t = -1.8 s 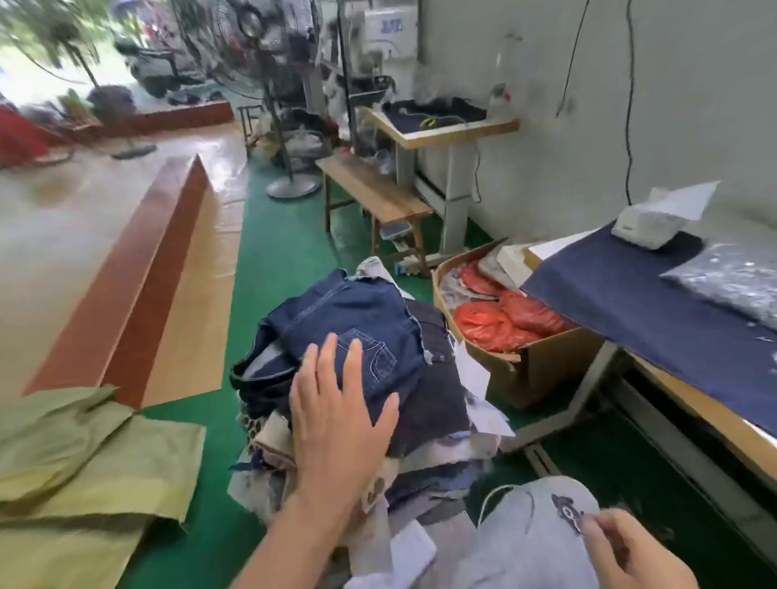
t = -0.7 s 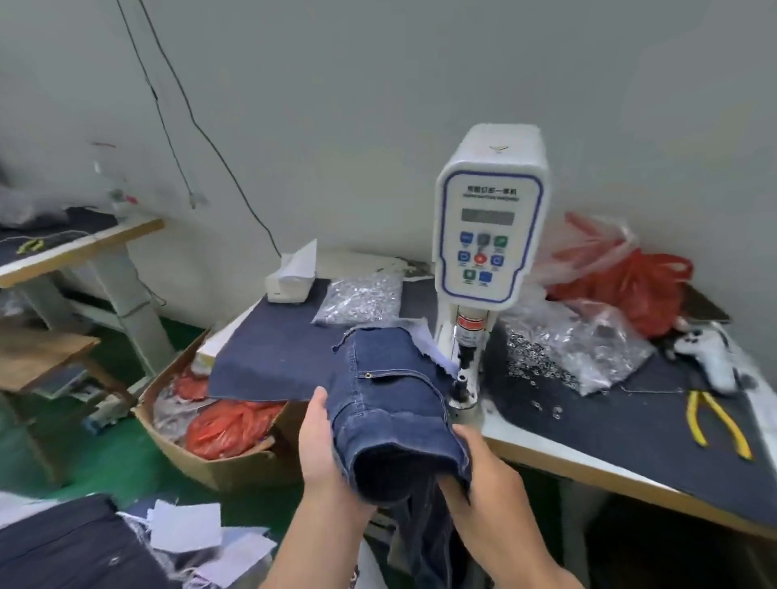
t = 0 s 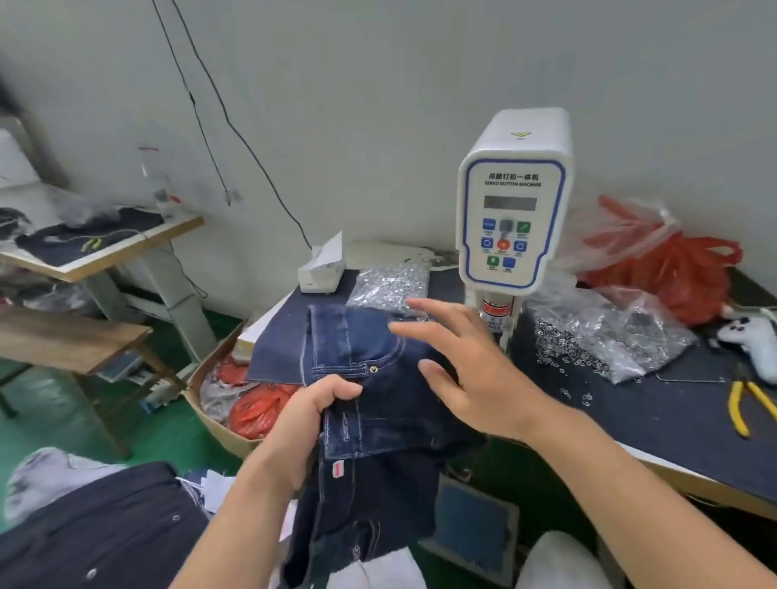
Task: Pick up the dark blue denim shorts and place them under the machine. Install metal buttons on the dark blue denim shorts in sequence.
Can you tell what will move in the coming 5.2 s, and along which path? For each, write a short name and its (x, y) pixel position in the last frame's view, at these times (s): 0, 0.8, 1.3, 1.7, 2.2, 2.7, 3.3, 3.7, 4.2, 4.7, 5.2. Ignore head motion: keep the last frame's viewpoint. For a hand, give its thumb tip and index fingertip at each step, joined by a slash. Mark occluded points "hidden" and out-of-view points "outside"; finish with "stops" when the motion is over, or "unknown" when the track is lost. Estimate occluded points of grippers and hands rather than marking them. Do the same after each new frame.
dark blue denim shorts: (382, 431) (410, 463) (487, 506) (529, 492) (477, 455) (445, 425) (439, 441) (438, 442) (436, 442) (451, 439) (476, 447)
small metal button cap: hidden hidden hidden hidden hidden hidden (530, 346) (494, 357) (494, 351) hidden hidden
left hand: (369, 407)/(376, 400) (399, 391)/(411, 383) (473, 442)/(467, 405) (458, 420)/(467, 426) (455, 393)/(438, 403) (436, 367)/(421, 368) (437, 368)/(423, 373) (437, 369)/(423, 375) (437, 368)/(420, 373) (458, 371)/(428, 379) (478, 388)/(445, 390)
right hand: (424, 361)/(395, 325) (459, 420)/(475, 417) (456, 417)/(460, 417) (493, 413)/(491, 400) (572, 351)/(568, 358) (556, 349)/(557, 361) (537, 352)/(530, 348) (492, 360)/(489, 364) (490, 357)/(487, 359) (512, 370)/(495, 364) (480, 423)/(494, 407)

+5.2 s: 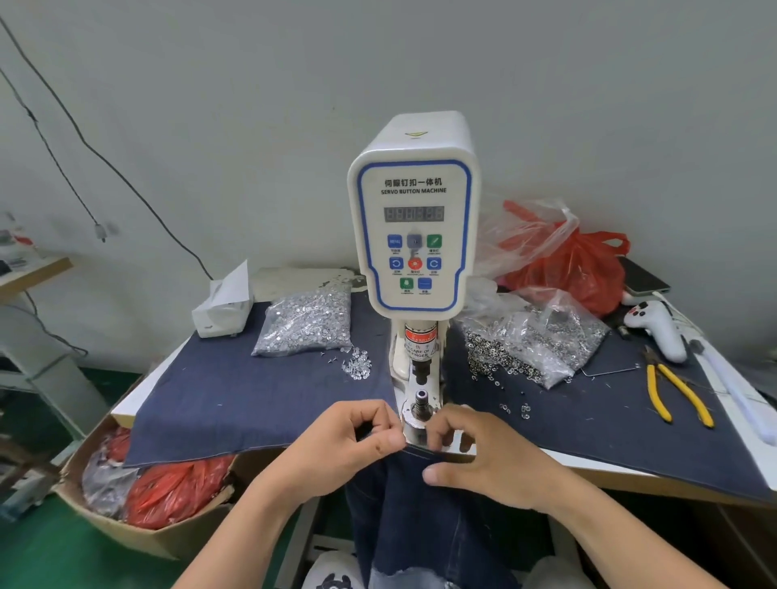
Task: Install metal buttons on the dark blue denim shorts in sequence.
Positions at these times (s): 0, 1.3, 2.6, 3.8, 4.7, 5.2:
dark blue denim shorts: (419, 516) (439, 484) (444, 473) (442, 473) (446, 493) (376, 493)
left hand: (412, 435)/(375, 444) (393, 398)/(394, 425) (386, 388)/(390, 412) (384, 388)/(388, 414) (410, 414)/(386, 444) (344, 385)/(345, 384)
right hand: (421, 473)/(434, 451) (437, 411)/(444, 430) (449, 390)/(439, 394) (451, 391)/(441, 395) (432, 425)/(434, 431) (421, 408)/(426, 397)

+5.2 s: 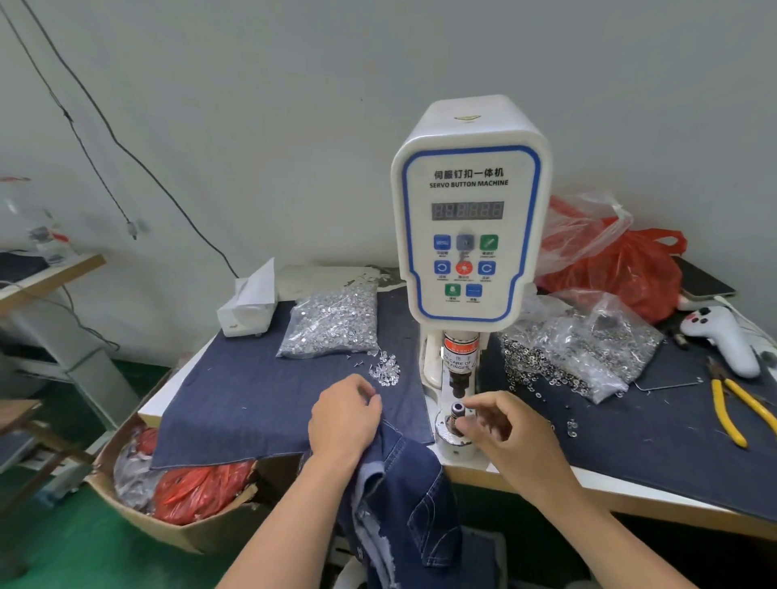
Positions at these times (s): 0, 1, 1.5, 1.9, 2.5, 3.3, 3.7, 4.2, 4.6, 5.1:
dark blue denim shorts: (407, 510) (413, 499) (449, 513) (445, 514) (450, 519) (485, 549) (495, 555) (479, 543) (481, 530) (476, 499)
small silver button backing: hidden (411, 384) (454, 399) hidden hidden hidden hidden hidden hidden hidden
left hand: (372, 392)/(373, 391) (404, 385)/(410, 381) (447, 400)/(454, 401) (454, 390)/(452, 391) (419, 389)/(432, 398) (472, 481)/(469, 464) (464, 479)/(456, 469) (451, 460)/(440, 474) (440, 423)/(441, 442) (433, 405)/(438, 424)
right hand: (458, 422)/(463, 412) (460, 420)/(462, 413) (460, 421)/(460, 413) (459, 420)/(461, 413) (480, 411)/(482, 416) (478, 488)/(488, 466) (471, 493)/(492, 478) (465, 490)/(501, 492) (468, 455)/(473, 457) (474, 413)/(472, 412)

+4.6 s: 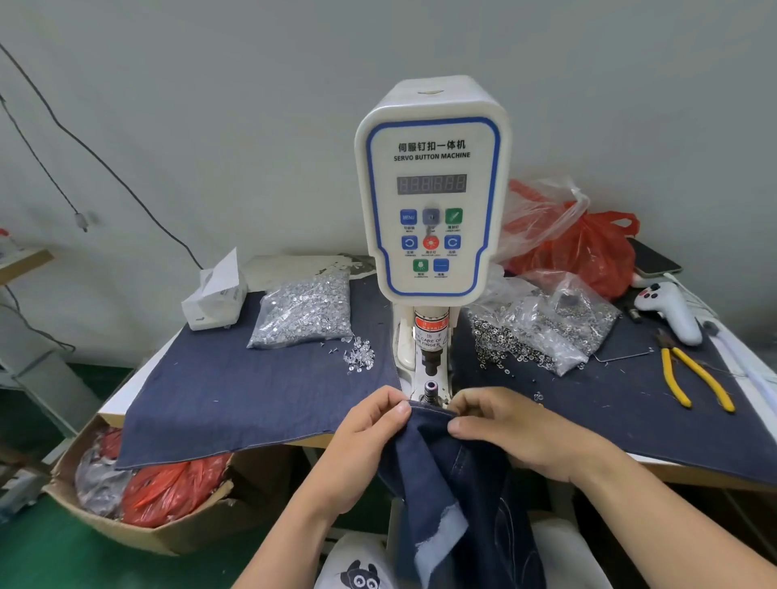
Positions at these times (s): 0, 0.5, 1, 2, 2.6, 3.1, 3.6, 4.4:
dark blue denim shorts: (455, 498) (450, 470) (450, 468) (460, 488) (425, 493) (384, 484) (388, 486) (391, 487)
left hand: (413, 400)/(415, 419) (407, 384)/(413, 402) (402, 385)/(400, 406) (437, 415)/(430, 446) (398, 397)/(398, 428) (355, 372)/(352, 372) (349, 367)/(354, 364) (347, 368)/(356, 367)
right hand: (442, 428)/(446, 431) (447, 390)/(444, 389) (453, 385)/(443, 389) (450, 412)/(454, 427) (506, 361)/(513, 373) (512, 358)/(517, 373) (450, 378)/(447, 388) (430, 376)/(431, 382)

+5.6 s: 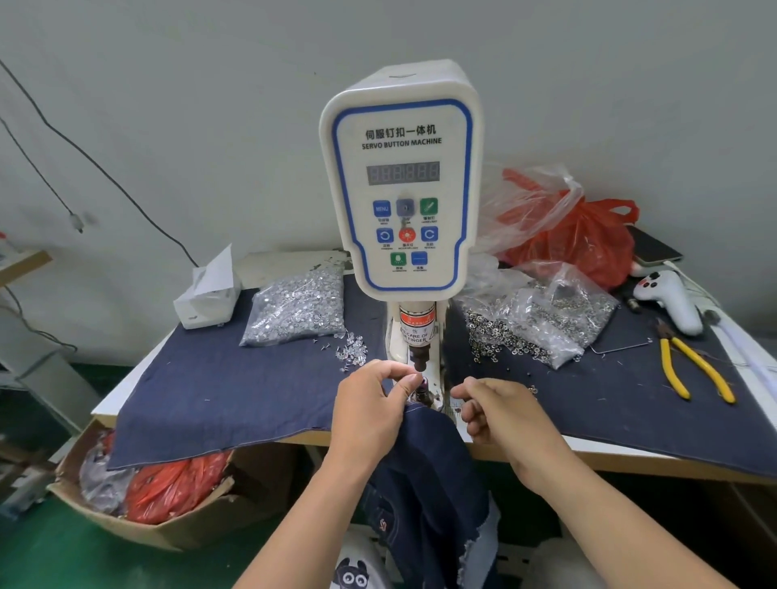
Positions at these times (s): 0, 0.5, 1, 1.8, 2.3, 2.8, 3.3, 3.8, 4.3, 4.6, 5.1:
dark blue denim shorts: (427, 492) (422, 494) (419, 496) (418, 492) (417, 494) (440, 517) (475, 517) (481, 519) (448, 481) (438, 470) (437, 464)
left hand: (417, 371)/(419, 373) (415, 369)/(416, 367) (411, 378)/(417, 370) (415, 374)/(416, 367) (417, 371)/(415, 365) (398, 371)/(395, 400) (434, 440)/(419, 428) (417, 429)/(405, 457) (397, 393)/(387, 411) (396, 377)/(388, 397) (385, 379)/(397, 397)
right hand: (467, 380)/(447, 393) (466, 378)/(446, 393) (466, 377)/(446, 393) (466, 379)/(446, 393) (466, 380)/(447, 394) (407, 443)/(408, 433) (421, 427)/(426, 424) (456, 445)/(482, 445) (446, 397)/(455, 415) (449, 384)/(456, 408) (455, 379)/(463, 394)

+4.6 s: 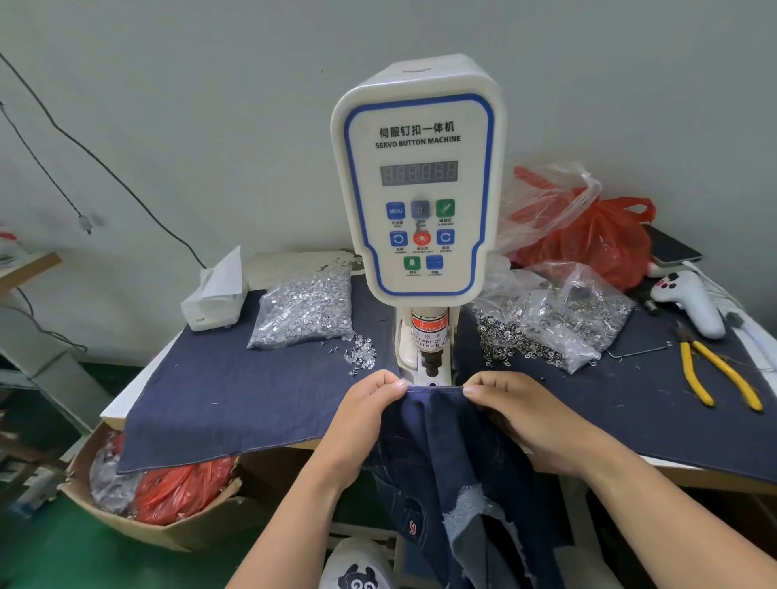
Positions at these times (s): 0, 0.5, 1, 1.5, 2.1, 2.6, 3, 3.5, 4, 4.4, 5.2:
dark blue denim shorts: (452, 480) (450, 473) (453, 474) (452, 473) (453, 476) (453, 502) (484, 514) (445, 509) (415, 510) (460, 487) (404, 506)
left hand: (407, 383)/(399, 404) (395, 385)/(408, 402) (395, 386)/(400, 404) (392, 383)/(396, 405) (392, 383)/(400, 407) (410, 401)/(412, 434) (432, 447)/(437, 433) (397, 421)/(384, 406) (358, 385)/(374, 374) (351, 393)/(367, 403) (395, 406)/(399, 392)
right hand: (462, 391)/(469, 414) (468, 385)/(477, 401) (465, 385)/(466, 405) (463, 380)/(472, 411) (462, 380)/(477, 409) (471, 413)/(465, 443) (470, 421)/(464, 433) (489, 442)/(451, 431) (443, 464)/(439, 466) (486, 414)/(479, 415) (523, 366)/(527, 355)

